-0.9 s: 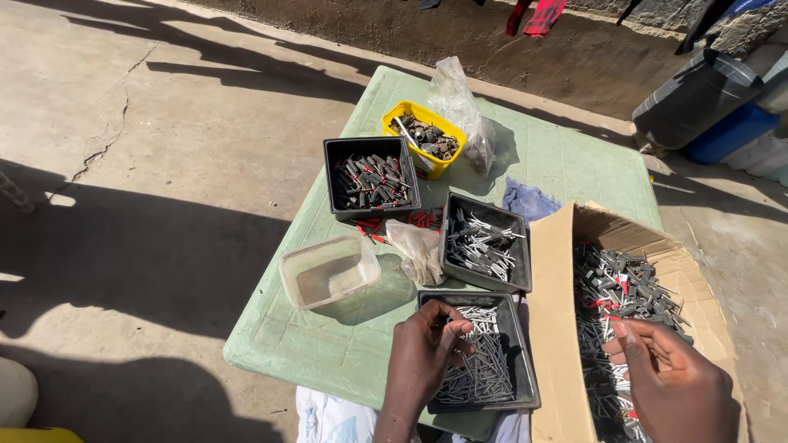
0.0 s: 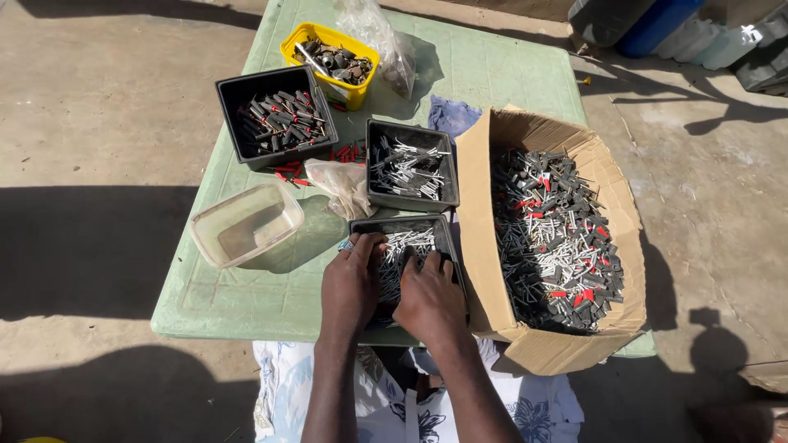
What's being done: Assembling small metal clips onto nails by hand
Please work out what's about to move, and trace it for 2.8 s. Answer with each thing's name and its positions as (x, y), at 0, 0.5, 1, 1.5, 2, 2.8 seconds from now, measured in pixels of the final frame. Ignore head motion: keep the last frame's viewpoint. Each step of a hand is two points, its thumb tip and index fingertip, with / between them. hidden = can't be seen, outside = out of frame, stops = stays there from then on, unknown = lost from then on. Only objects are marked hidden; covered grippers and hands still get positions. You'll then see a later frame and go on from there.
left hand: (381, 248)/(384, 240) (383, 261)/(387, 244) (390, 254)/(399, 245) (396, 250)/(401, 245) (396, 257)/(400, 248) (399, 258)/(403, 246)
right hand: (408, 298)/(412, 268) (412, 296)/(402, 243) (539, 302)/(542, 310) (538, 284)/(548, 245) (535, 302)/(540, 226) (537, 275)/(547, 208)

